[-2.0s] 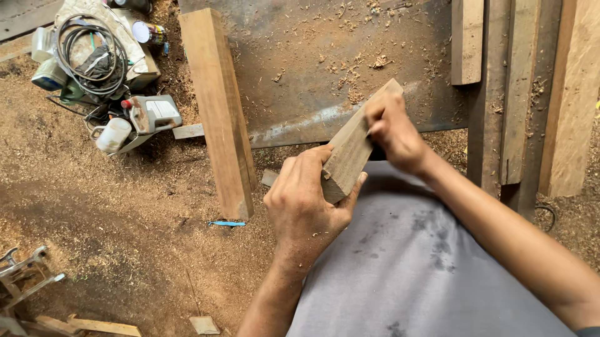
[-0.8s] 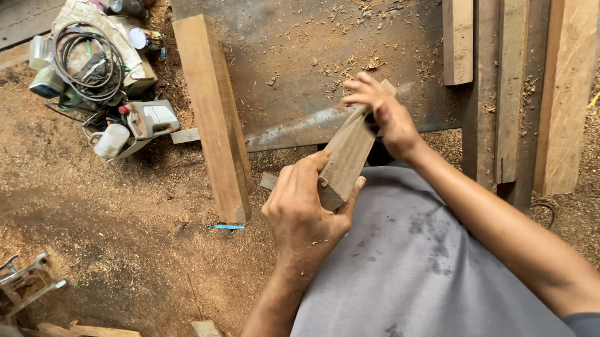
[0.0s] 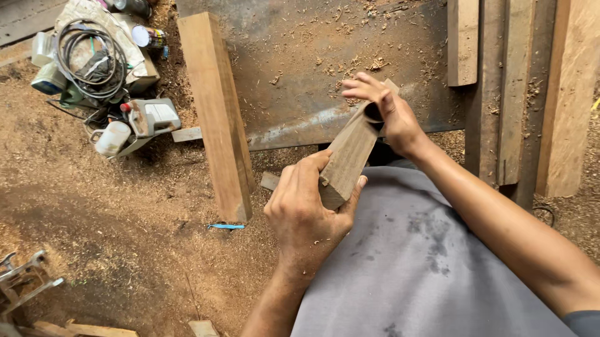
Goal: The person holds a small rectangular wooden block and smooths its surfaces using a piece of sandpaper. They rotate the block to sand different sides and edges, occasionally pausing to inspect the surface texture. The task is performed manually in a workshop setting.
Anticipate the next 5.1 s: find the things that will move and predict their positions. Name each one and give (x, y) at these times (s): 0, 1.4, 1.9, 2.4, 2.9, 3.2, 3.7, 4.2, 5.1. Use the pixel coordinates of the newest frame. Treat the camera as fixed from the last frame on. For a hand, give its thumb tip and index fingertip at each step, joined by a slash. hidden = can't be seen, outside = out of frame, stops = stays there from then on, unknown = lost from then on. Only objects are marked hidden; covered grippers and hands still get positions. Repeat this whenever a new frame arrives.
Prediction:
short squared wooden block: (353, 148) (348, 156) (349, 151) (347, 152) (346, 156) (350, 153) (351, 149) (339, 155) (338, 163)
curled piece of sandpaper: (373, 113) (362, 141) (370, 111) (362, 119) (362, 149) (369, 122) (374, 119) (352, 148) (353, 156)
right hand: (383, 104)/(337, 99) (376, 123)/(325, 110) (376, 91)/(337, 82) (373, 103)/(326, 99) (380, 131)/(326, 121) (378, 101)/(335, 94) (386, 100)/(340, 97) (371, 129)/(318, 111) (366, 137)/(318, 116)

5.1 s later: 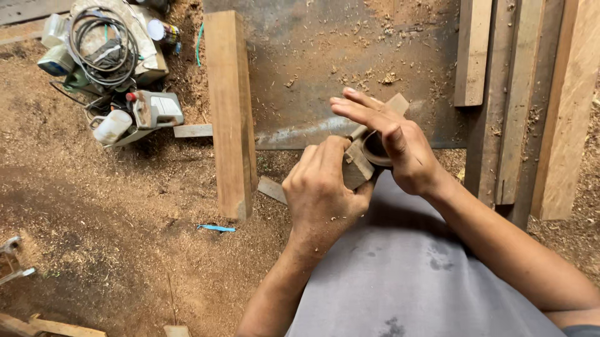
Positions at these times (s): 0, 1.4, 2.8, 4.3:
short squared wooden block: (360, 154) (363, 158) (350, 164) (346, 149)
curled piece of sandpaper: (377, 148) (376, 151) (364, 148) (349, 137)
left hand: (373, 166)/(350, 147) (375, 173)/(354, 151) (359, 173)/(338, 148) (352, 166)/(332, 138)
right hand: (398, 127)/(345, 109) (400, 130)/(342, 112) (381, 118)/(344, 106) (371, 111)/(340, 106)

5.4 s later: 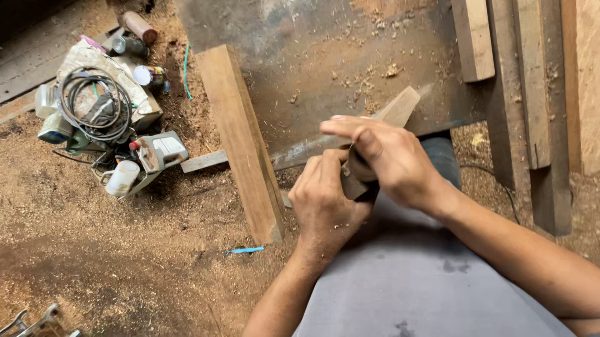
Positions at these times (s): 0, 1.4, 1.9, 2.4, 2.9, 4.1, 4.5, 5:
short squared wooden block: (367, 157) (378, 140) (374, 140) (367, 146) (365, 153) (369, 154) (370, 150) (372, 149)
curled piece of sandpaper: (361, 164) (399, 114) (395, 113) (378, 137) (373, 136) (372, 137) (379, 132) (384, 123)
left hand: (371, 173)/(348, 154) (381, 167)/(353, 142) (379, 163)/(350, 141) (380, 164)/(347, 143) (381, 170)/(348, 146) (377, 175)/(351, 153) stops
right hand: (366, 127)/(334, 122) (405, 85)/(369, 92) (404, 101)/(364, 89) (393, 135)/(340, 117) (376, 127)/(339, 101) (379, 148)/(342, 109) (393, 120)/(360, 118) (394, 116)/(359, 105)

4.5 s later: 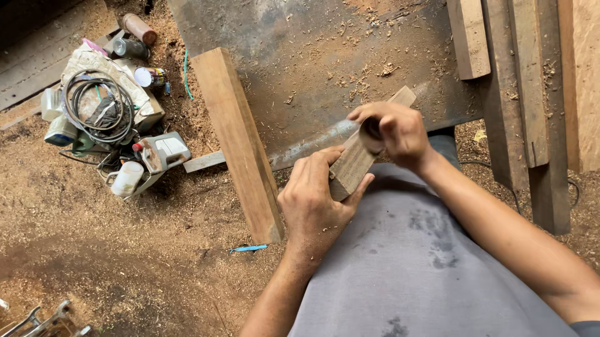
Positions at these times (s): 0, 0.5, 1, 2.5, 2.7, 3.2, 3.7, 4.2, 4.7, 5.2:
short squared wooden block: (361, 153) (362, 152) (363, 157) (383, 144) (381, 142) (393, 140) (396, 138) (398, 134) (397, 136) (388, 141)
curled piece of sandpaper: (372, 134) (377, 125) (391, 119) (393, 104) (391, 104) (397, 110) (398, 105) (398, 93) (396, 105) (391, 130)
left hand: (370, 177)/(338, 153) (369, 178)/(339, 152) (369, 183)/(338, 159) (390, 166)/(354, 145) (387, 167)/(353, 145) (408, 164)/(371, 141) (408, 163)/(372, 139) (412, 163)/(374, 139) (411, 158)/(374, 136) (407, 157)/(368, 137)
right hand: (383, 123)/(354, 119) (384, 119)/(353, 106) (401, 104)/(375, 105) (409, 81)/(380, 96) (399, 85)/(378, 92) (417, 86)/(378, 107) (408, 74)/(379, 104) (404, 65)/(378, 90) (410, 74)/(375, 101) (412, 97)/(373, 120)

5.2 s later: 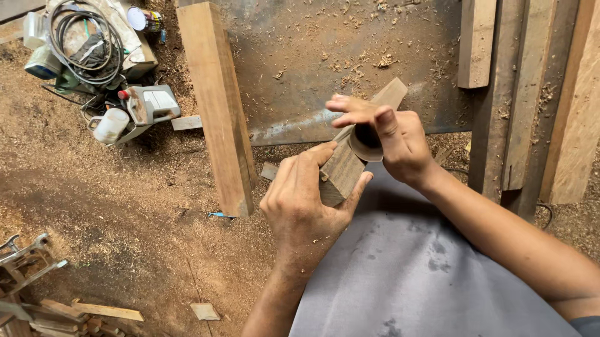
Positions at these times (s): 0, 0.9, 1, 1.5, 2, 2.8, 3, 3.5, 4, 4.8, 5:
short squared wooden block: (352, 155) (356, 152) (357, 148) (360, 150) (353, 153) (358, 157) (356, 160) (357, 162) (355, 162) (344, 167) (352, 161)
curled piece of sandpaper: (367, 140) (378, 128) (382, 110) (381, 114) (369, 133) (376, 118) (370, 132) (380, 128) (381, 124) (342, 157) (366, 126)
left hand: (369, 175)/(332, 148) (366, 171)/(327, 148) (366, 171)/(326, 149) (371, 174)/(330, 150) (368, 176)/(327, 153) (367, 184)/(329, 159) (366, 184)/(329, 160) stops
right hand: (391, 112)/(353, 125) (400, 109)/(364, 102) (397, 98)/(366, 90) (397, 101)/(363, 93) (389, 122)/(357, 104) (384, 95)/(356, 98) (381, 113)/(350, 112) (391, 102)/(355, 120) (390, 105)/(358, 115) (368, 152)/(326, 125) (370, 117)/(341, 106)

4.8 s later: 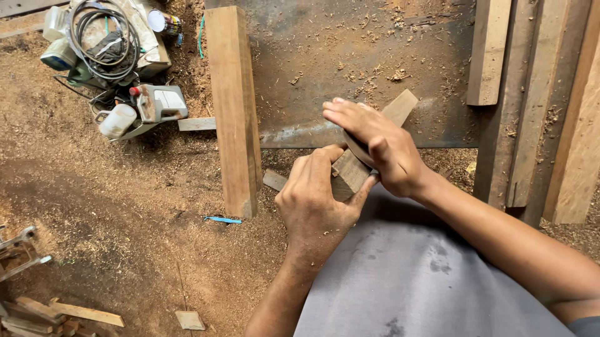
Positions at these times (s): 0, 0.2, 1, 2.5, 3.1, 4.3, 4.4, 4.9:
short squared wooden block: (360, 157) (368, 151) (367, 156) (367, 158) (371, 150) (370, 146) (376, 145) (399, 156)
curled piece of sandpaper: (358, 148) (381, 123) (380, 144) (370, 154) (384, 118) (391, 124) (398, 116) (426, 104)
left hand: (378, 179)/(343, 151) (379, 179)/(345, 151) (383, 177)/(348, 149) (376, 174)/(346, 153) (382, 173)/(347, 148) (380, 172)/(347, 143) (380, 173)/(348, 144) (424, 185)/(395, 140)
right hand: (387, 141)/(343, 119) (387, 112)/(356, 105) (406, 117)/(366, 131) (388, 126)/(352, 132) (390, 96)/(375, 108) (396, 99)/(388, 112) (399, 89)/(390, 106) (451, 95)/(405, 81)

